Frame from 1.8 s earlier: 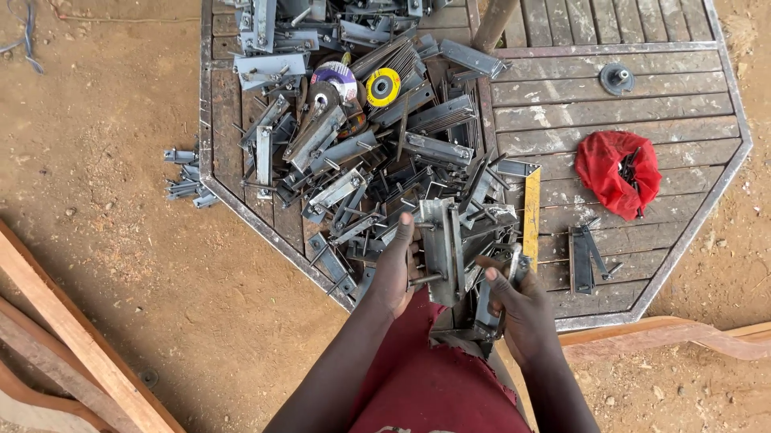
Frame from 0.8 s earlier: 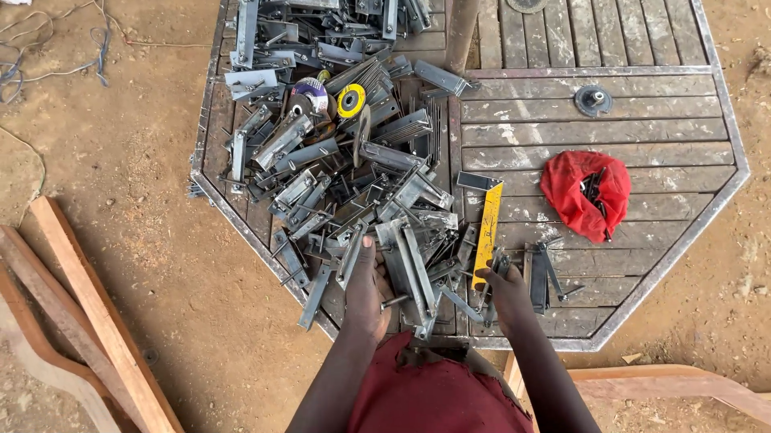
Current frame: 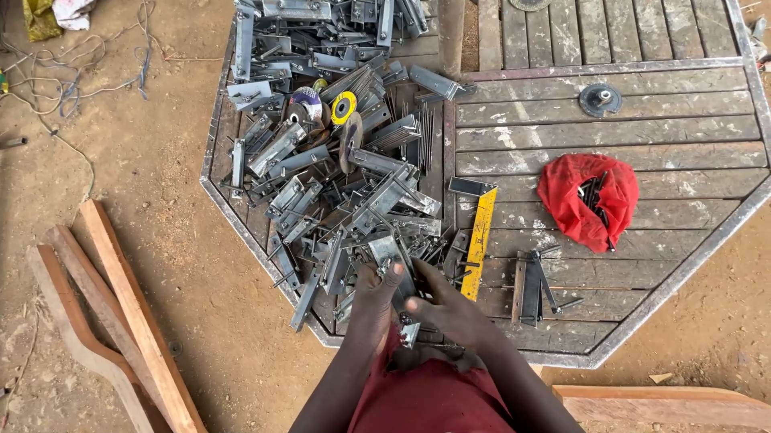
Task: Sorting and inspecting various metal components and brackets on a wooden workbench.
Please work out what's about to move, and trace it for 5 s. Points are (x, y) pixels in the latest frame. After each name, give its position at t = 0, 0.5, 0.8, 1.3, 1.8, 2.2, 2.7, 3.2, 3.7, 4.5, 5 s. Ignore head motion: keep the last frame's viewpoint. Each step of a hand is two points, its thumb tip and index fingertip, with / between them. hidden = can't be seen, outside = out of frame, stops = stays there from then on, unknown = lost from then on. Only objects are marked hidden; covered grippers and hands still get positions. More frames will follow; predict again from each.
steel angle bracket assembly with bolts: (395, 274) (403, 257) (412, 257) (406, 258) (405, 260) (404, 267) (404, 268) (408, 261) (402, 275) (402, 253) (412, 230)
left hand: (399, 266)/(386, 268) (415, 266)/(401, 253) (415, 271)/(403, 252) (407, 268)/(397, 253) (400, 268)/(397, 254) (412, 271)/(398, 257) (418, 274)/(400, 258) (400, 260)/(396, 249) (415, 258)/(390, 287) (404, 249)/(411, 253) (402, 261)/(410, 241)
right hand: (405, 301)/(417, 261) (412, 280)/(427, 247) (409, 295)/(430, 238) (399, 293)/(430, 237) (398, 292)/(426, 234) (411, 295)/(437, 239) (408, 290)/(426, 239) (395, 292)/(429, 245) (414, 287)/(420, 252) (408, 285)/(426, 248) (421, 271)/(452, 218)

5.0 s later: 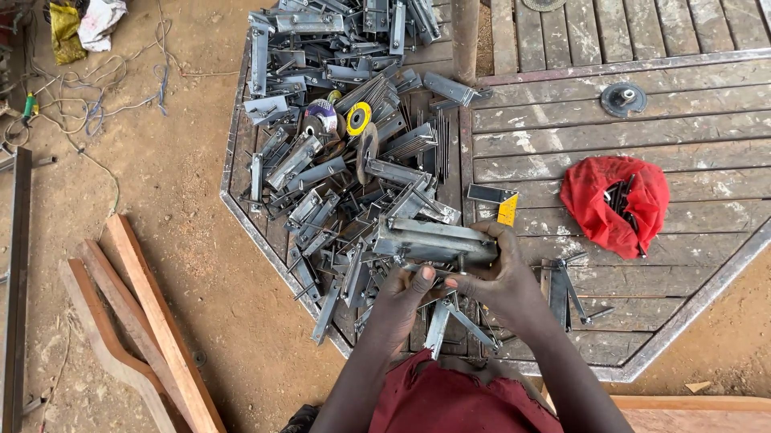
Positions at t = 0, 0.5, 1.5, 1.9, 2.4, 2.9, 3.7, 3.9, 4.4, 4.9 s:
steel angle bracket assembly with bolts: (436, 244) (455, 266) (449, 257) (444, 260) (437, 261) (417, 281) (398, 306) (397, 305) (403, 290) (543, 240)
left hand: (427, 276)/(433, 255) (481, 309)/(443, 238) (476, 290)/(440, 250) (467, 279)/(419, 223) (456, 292)/(414, 233) (383, 239)/(392, 255) (360, 225)/(363, 263) (365, 227)/(368, 265) (352, 224)/(369, 261) (430, 284)/(433, 298)
right hand: (449, 287)/(478, 231) (459, 309)/(463, 235) (447, 263)/(453, 258) (466, 260)/(455, 259) (448, 269)/(449, 243) (428, 287)/(425, 270) (409, 295)/(403, 300) (405, 307)/(414, 307) (399, 292)/(407, 266) (520, 237)/(542, 232)

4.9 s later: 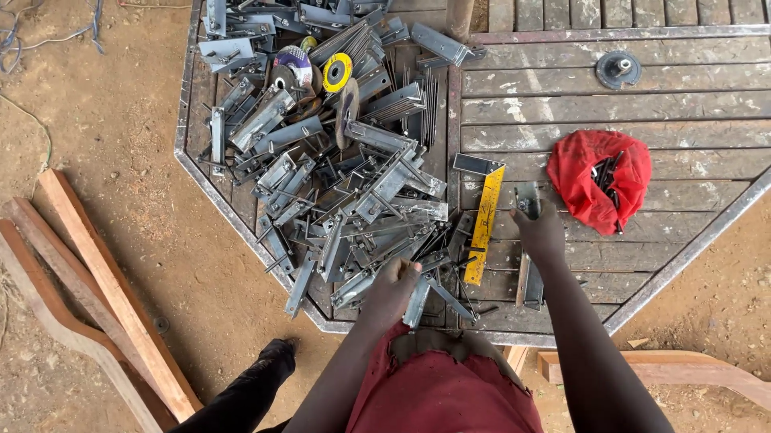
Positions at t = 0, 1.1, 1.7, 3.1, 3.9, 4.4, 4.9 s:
steel bracket assembly with pivoting strip: (459, 238) (474, 241) (511, 223) (510, 262) (456, 233) (417, 230) (417, 238)
yellow try square: (484, 224) (497, 203) stops
left hand: (416, 264)/(417, 277) (403, 248)/(409, 261) (419, 242)/(426, 254) (495, 287)/(488, 260) (447, 240)/(446, 246) (422, 232)/(427, 228) (426, 234)/(430, 233)
right hand: (508, 213)/(529, 209) (487, 242)/(492, 241) (538, 226)/(539, 215) (538, 248)/(523, 224) (461, 261)/(458, 238) (439, 258)/(443, 254) (448, 231)/(431, 250)

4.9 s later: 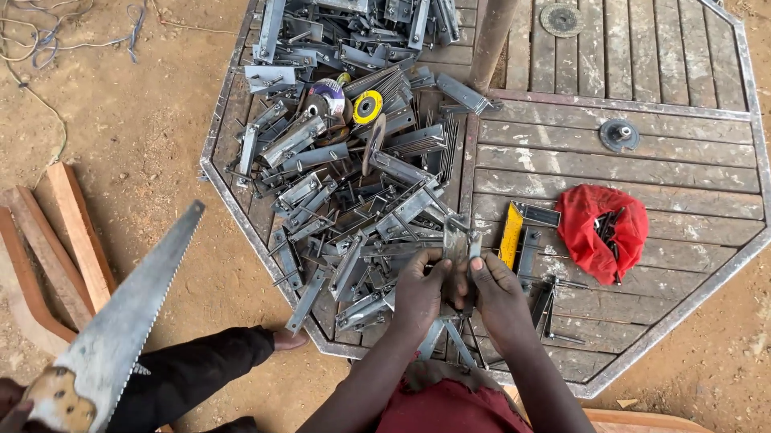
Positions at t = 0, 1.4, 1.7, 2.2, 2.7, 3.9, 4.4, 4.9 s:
steel bracket assembly with pivoting strip: (459, 255) (453, 266) (451, 264) (449, 263) (467, 266) (470, 264) (465, 260) (445, 275)
left hand: (448, 260)/(451, 260) (439, 266)/(442, 266) (438, 263)/(440, 262) (442, 264)/(443, 264) (463, 277)/(466, 275) (455, 273)/(459, 272) (447, 255)/(460, 258) (447, 263)/(450, 266)
right hand: (475, 257)/(456, 273) (470, 260)/(457, 272) (469, 258)/(455, 270) (468, 258)/(453, 265) (466, 260)/(466, 235) (472, 246)/(483, 229) (481, 236)/(483, 203) (460, 250)/(464, 223)

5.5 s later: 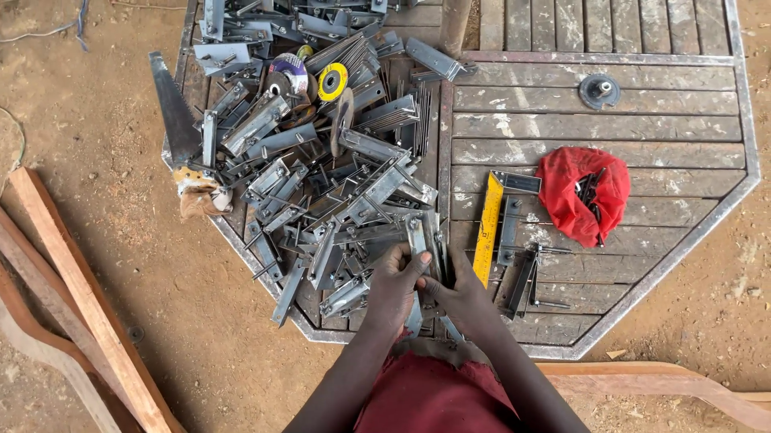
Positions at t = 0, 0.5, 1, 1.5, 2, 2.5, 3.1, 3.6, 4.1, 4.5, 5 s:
steel bracket assembly with pivoting strip: (426, 250) (469, 261) (535, 244) (541, 253) stops
steel bracket assembly with long bolts: hidden hidden (432, 290) (433, 297) (435, 296) (410, 312) (424, 291) (450, 270) (426, 269) (473, 272) (458, 265)
left hand: (425, 251)/(425, 249) (459, 272)/(452, 268) (412, 265)/(416, 269) (416, 303)/(428, 263) (428, 296)/(423, 271) (398, 292)/(411, 274) (425, 261)/(406, 268) (441, 271)/(440, 282) (434, 276)/(421, 286) (431, 272)/(432, 284) (420, 261)/(424, 270)
right hand: (418, 274)/(447, 238) (461, 286)/(482, 263) (512, 257)/(532, 238) (446, 319)/(443, 310) (456, 309)/(467, 331) (465, 296)/(463, 310) (403, 311)/(429, 284) (448, 288)/(450, 262) (417, 299)/(446, 262) (454, 278)/(473, 273) (457, 269)/(471, 257)

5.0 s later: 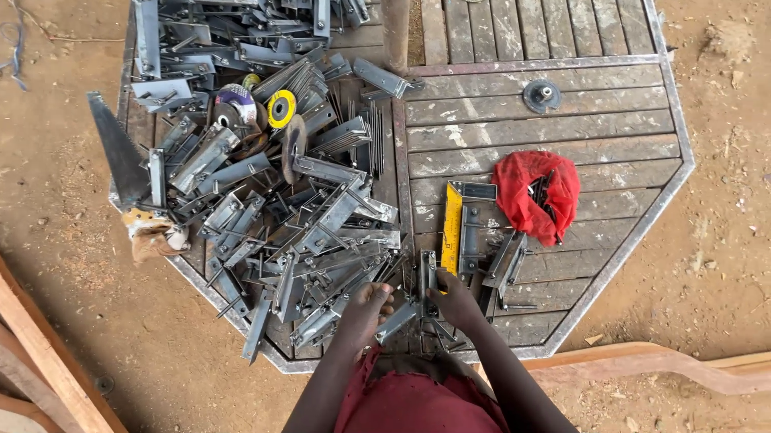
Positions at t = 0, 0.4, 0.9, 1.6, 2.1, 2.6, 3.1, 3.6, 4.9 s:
stack of flat steel plates: (342, 137) (342, 137) (342, 137) (342, 137) (342, 137) (342, 137) (342, 137) (342, 137) (276, 306)
long steel angle bracket with bolts: (330, 221) (330, 221) (330, 221) (330, 221) (336, 205) (332, 204) (336, 209) (315, 191) (233, 294)
left hand: (386, 285)/(391, 292) (386, 287)/(392, 293) (386, 289)/(391, 295) (347, 219)/(312, 195) (336, 221)/(317, 205) (330, 221)/(312, 208) (339, 219)/(330, 217) (333, 216)/(326, 213) (199, 348)/(231, 327)
right hand: (424, 287)/(438, 272) (524, 263)/(522, 270) (495, 302)/(498, 300) (438, 248)/(452, 221) (405, 272)/(406, 262) (400, 281)/(400, 279) (393, 214)/(395, 213) (345, 146)/(332, 109) (235, 363)/(242, 315)

